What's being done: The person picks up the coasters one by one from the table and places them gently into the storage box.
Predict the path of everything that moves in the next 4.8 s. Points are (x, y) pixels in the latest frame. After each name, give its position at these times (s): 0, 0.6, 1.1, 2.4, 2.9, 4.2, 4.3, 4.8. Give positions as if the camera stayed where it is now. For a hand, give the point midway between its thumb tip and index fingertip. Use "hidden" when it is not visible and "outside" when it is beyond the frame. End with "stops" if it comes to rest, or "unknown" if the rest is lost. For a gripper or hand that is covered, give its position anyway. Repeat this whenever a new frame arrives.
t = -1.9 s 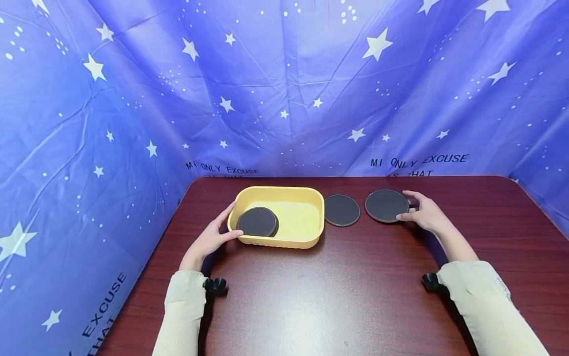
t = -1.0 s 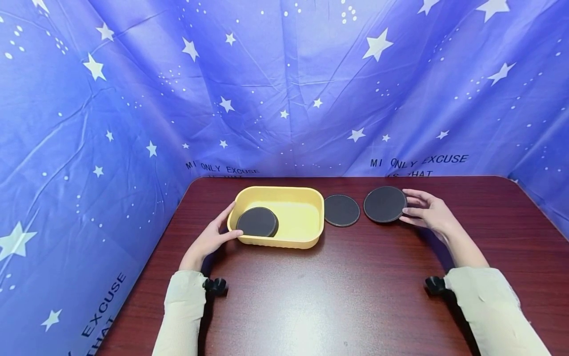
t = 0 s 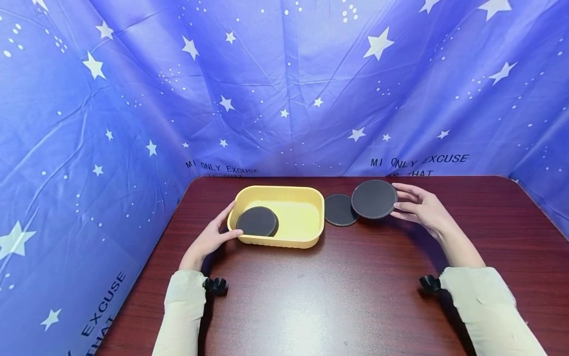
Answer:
round black coaster: (374, 199) (360, 196) (348, 197) (304, 206) (285, 213) (257, 220) stops
right hand: (399, 195) (384, 192) (372, 191) (326, 198) (302, 204) (280, 210) stops

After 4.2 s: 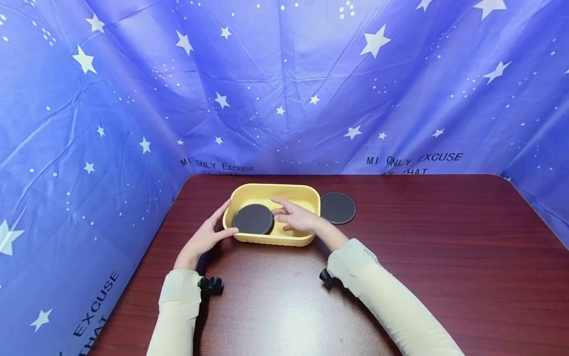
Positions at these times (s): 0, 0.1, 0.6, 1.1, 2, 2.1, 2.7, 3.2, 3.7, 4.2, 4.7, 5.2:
right hand: (276, 209) (276, 209) (276, 205) (291, 198) (334, 189) (337, 190) (345, 196) (347, 200) (346, 205) (346, 209) (356, 206) (363, 203)

